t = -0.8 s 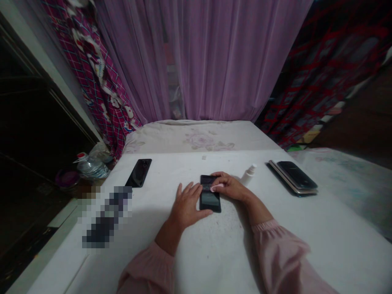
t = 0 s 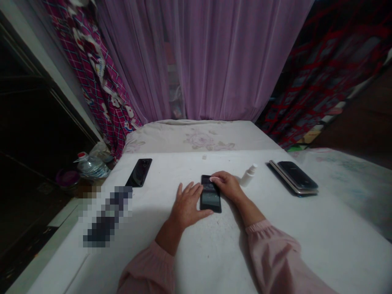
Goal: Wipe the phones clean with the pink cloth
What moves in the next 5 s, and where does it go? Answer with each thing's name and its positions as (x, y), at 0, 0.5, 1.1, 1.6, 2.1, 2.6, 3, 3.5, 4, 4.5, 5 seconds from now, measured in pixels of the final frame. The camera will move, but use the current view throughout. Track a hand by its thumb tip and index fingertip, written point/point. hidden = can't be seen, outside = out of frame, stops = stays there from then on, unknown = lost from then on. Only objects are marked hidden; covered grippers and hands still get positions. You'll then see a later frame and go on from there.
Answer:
black smartphone with glossy screen: (211, 194) (211, 194) (211, 194) (210, 193) (209, 192) (195, 185) (198, 187) (200, 186) (197, 186) (202, 188) (201, 189)
small pink cloth: (214, 179) (216, 186) (213, 177) (216, 176) (218, 174) (218, 175) (217, 175) (216, 175) (213, 174) (210, 176) (206, 184)
left hand: (213, 212)/(205, 187) (213, 212)/(204, 186) (213, 213)/(205, 187) (213, 212)/(207, 188) (209, 211)/(208, 189) (206, 200)/(194, 187) (193, 198)/(194, 179) (195, 194)/(194, 175) (197, 197)/(187, 182) (207, 206)/(203, 188) (207, 207)/(205, 191)
right hand: (212, 178)/(211, 179) (211, 187)/(211, 187) (212, 177)/(210, 178) (216, 174)/(214, 175) (216, 172)/(215, 175) (216, 173)/(214, 176) (216, 173)/(213, 173) (215, 173)/(212, 173) (212, 174)/(210, 174) (210, 175)/(207, 173) (206, 183)/(202, 183)

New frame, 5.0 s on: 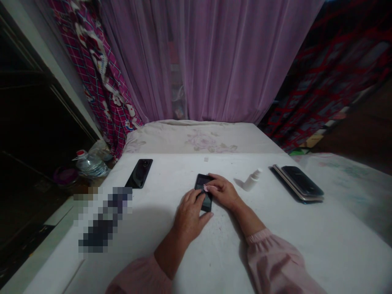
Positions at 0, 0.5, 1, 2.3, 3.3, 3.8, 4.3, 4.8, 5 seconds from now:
small pink cloth: (208, 188) (208, 185) (208, 178) (209, 178) (207, 186) (208, 178) (213, 190) (210, 178) (211, 178)
right hand: (208, 187)/(204, 186) (207, 183)/(204, 183) (208, 176)/(205, 177) (210, 178)/(206, 178) (205, 185)/(203, 185) (209, 177)/(207, 178) (212, 189)/(209, 190) (210, 177)/(208, 178) (210, 177)/(208, 178)

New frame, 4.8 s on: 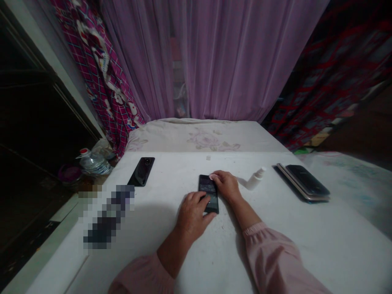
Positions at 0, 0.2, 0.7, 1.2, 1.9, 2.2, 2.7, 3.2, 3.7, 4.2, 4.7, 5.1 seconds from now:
small pink cloth: (213, 176) (213, 176) (212, 187) (210, 177) (209, 185) (208, 178) (210, 186) (209, 180) (210, 180) (212, 187) (211, 176) (214, 190)
right hand: (212, 175)/(210, 176) (212, 175)/(210, 176) (210, 186)/(208, 185) (209, 176)/(207, 177) (206, 185)/(204, 185) (206, 177)/(204, 178) (206, 185)/(204, 185) (207, 179)/(205, 179) (208, 179)/(207, 181) (209, 187)/(208, 187) (210, 176)/(208, 177) (210, 190)/(209, 191)

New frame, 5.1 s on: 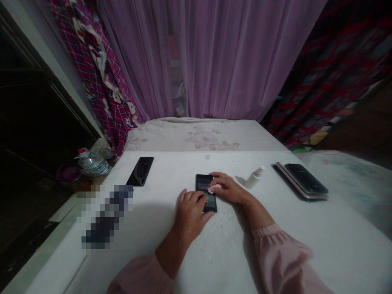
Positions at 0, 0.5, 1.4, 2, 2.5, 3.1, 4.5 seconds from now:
black smartphone with glossy screen: (206, 193) (207, 193) (197, 191) (199, 193) stops
small pink cloth: (214, 189) (212, 179) (214, 186) (208, 181) (213, 186) (210, 183) (211, 181)
left hand: (212, 212)/(209, 198) (214, 213)/(211, 199) (196, 200)/(191, 184) (195, 203)/(194, 184) stops
right hand: (210, 189)/(209, 190) (211, 178)/(209, 179) (211, 185)/(209, 186) (205, 181)/(203, 182) (210, 186)/(208, 188) (208, 182)/(206, 184) (208, 181)/(205, 182)

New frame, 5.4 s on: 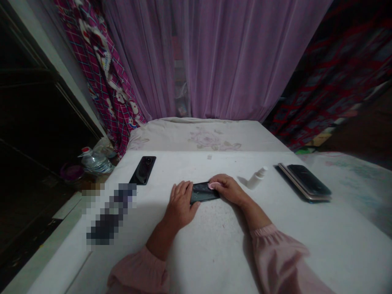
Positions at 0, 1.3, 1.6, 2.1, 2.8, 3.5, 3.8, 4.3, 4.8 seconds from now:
small pink cloth: (213, 185) (210, 183) (211, 185) (211, 193) (209, 188) (207, 185) (210, 194) (207, 185) (207, 191)
right hand: (210, 184)/(209, 187) (208, 182)/(205, 183) (207, 184)/(206, 186) (206, 194)/(206, 194) (205, 187)/(204, 189) (205, 184)/(203, 186) (205, 196)/(205, 195) (204, 184)/(202, 185) (202, 191)/(203, 192)

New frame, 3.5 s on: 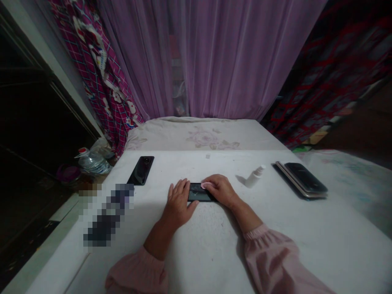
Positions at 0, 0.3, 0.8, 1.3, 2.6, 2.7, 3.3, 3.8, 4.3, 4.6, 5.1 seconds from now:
small pink cloth: (206, 185) (209, 193) (206, 184) (206, 190) (203, 184) (204, 185) (208, 188) (209, 187) (208, 186) (208, 184) (212, 190)
right hand: (203, 184)/(201, 185) (204, 195)/(204, 194) (203, 183)/(201, 184) (201, 190)/(201, 192) (202, 182)/(199, 184) (202, 183)/(200, 185) (204, 187)/(204, 190) (206, 187)/(205, 189) (205, 185)/(204, 187) (205, 183)/(203, 185) (207, 191)/(207, 192)

